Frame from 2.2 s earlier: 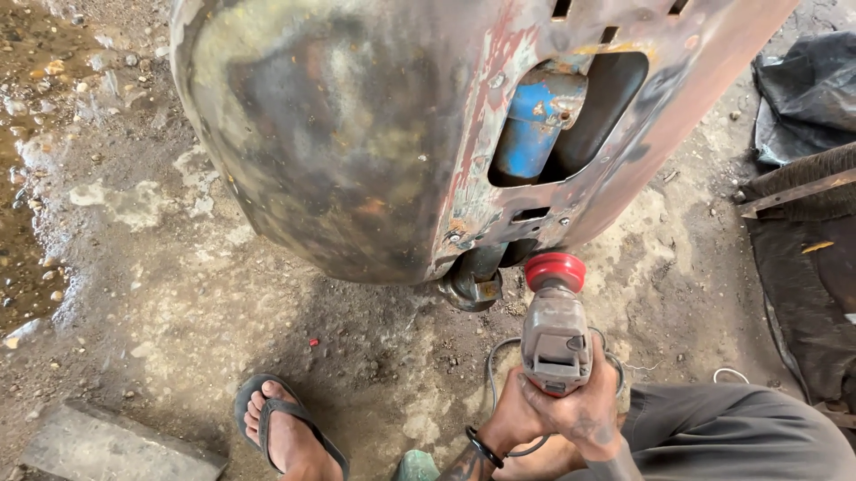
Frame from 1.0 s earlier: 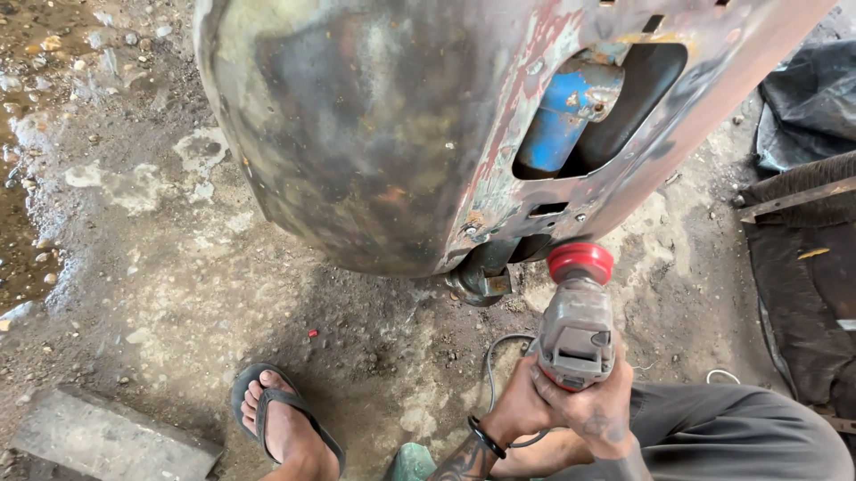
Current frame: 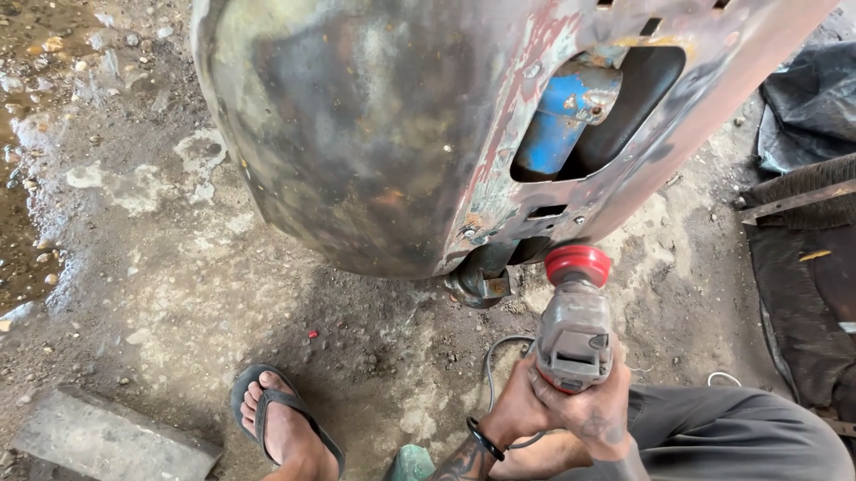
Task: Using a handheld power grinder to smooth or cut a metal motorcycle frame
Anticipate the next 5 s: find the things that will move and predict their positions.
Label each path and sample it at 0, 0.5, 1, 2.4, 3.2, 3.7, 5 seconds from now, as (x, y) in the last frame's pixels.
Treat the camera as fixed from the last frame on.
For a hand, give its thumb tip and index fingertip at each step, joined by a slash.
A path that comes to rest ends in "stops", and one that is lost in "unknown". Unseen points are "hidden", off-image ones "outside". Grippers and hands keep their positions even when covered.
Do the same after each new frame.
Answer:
red and grey angle grinder: (574, 337) (570, 339) (562, 340) (619, 347) (607, 366) (573, 344) (555, 338)
left hand: (585, 411)/(581, 349) (585, 410)/(583, 360) (579, 402)/(579, 364) (614, 422)/(596, 361) outside/(583, 395) (589, 450)/(574, 384) (597, 439)/(589, 397)
right hand: (535, 375)/(581, 334) (533, 377)/(576, 340) (528, 376)/(569, 348) (566, 388)/(601, 347) (562, 406)/(570, 360) (534, 394)/(545, 354) (515, 380)/(550, 339)

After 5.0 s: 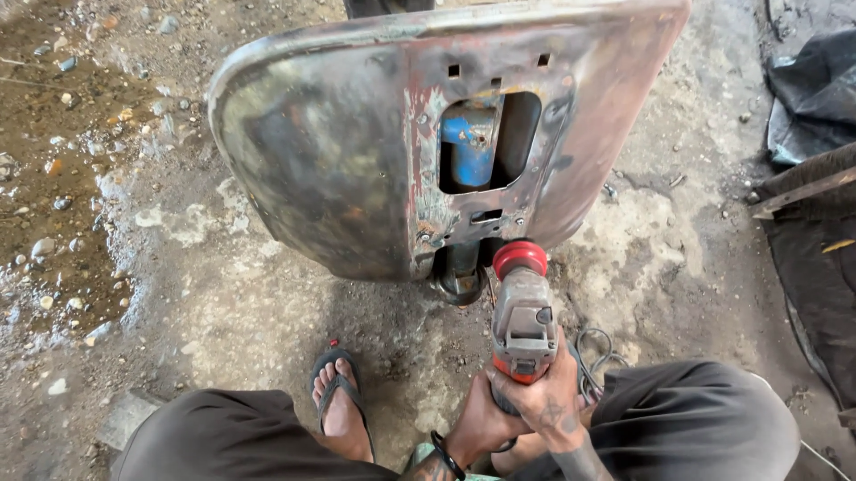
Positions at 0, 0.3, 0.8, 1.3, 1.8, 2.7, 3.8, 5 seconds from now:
left hand: (552, 412)/(550, 378) (556, 412)/(550, 364) (562, 413)/(559, 363) (559, 409)/(559, 367) (556, 411)/(557, 377) (557, 408)/(558, 368) stops

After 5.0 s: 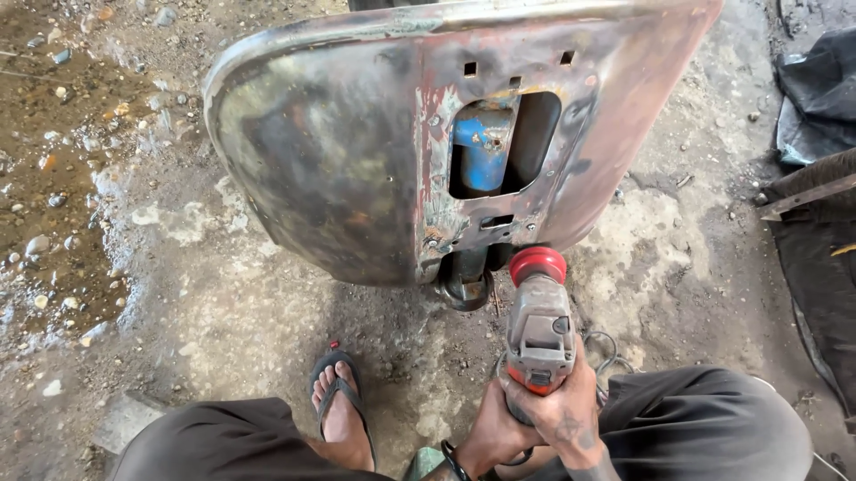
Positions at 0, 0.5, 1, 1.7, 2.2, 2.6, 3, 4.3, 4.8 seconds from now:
left hand: (567, 428)/(568, 383) (564, 421)/(564, 381) (573, 427)/(567, 367) (569, 429)/(556, 363) (571, 421)/(572, 374) (573, 422)/(576, 386) (573, 422)/(577, 385) (582, 412)/(582, 377) (584, 412)/(582, 376)
right hand: (506, 379)/(542, 337) (504, 376)/(544, 329) (507, 378)/(543, 344) (508, 378)/(546, 337) (513, 379)/(547, 348) (514, 379)/(552, 344) (513, 378)/(550, 334) (520, 374)/(555, 340) (513, 374)/(552, 318)

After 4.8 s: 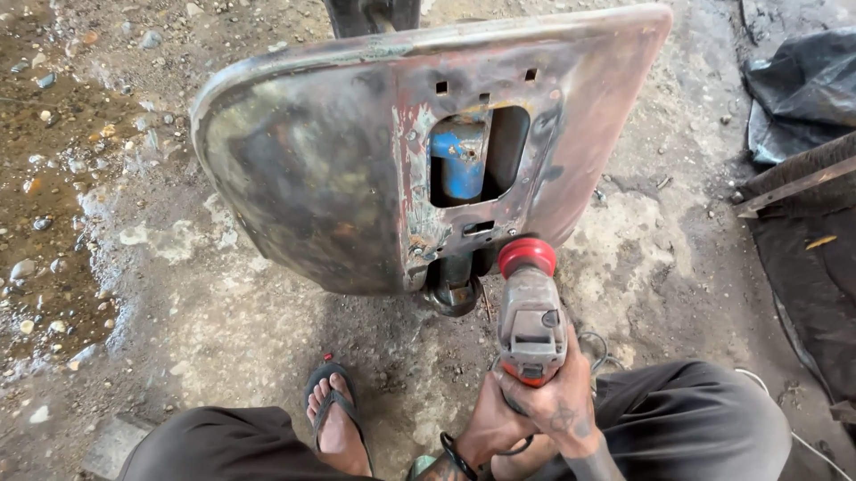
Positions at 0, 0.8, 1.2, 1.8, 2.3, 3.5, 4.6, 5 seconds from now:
red and grey angle grinder: (531, 329) (599, 349) (593, 350) (549, 355) (529, 341) (527, 335) stops
left hand: (568, 405)/(566, 370) (586, 446)/(575, 391) (602, 449)/(577, 377) (576, 448)/(556, 386) (558, 430)/(534, 365) (550, 422)/(535, 363) (550, 418)/(538, 358) (551, 411)/(539, 357)
right hand: (499, 372)/(535, 316) (564, 391)/(588, 343) (584, 390)/(576, 347) (552, 388)/(553, 344) (531, 390)/(522, 341) (528, 383)/(530, 328) (530, 384)/(528, 337) (530, 381)/(524, 351)

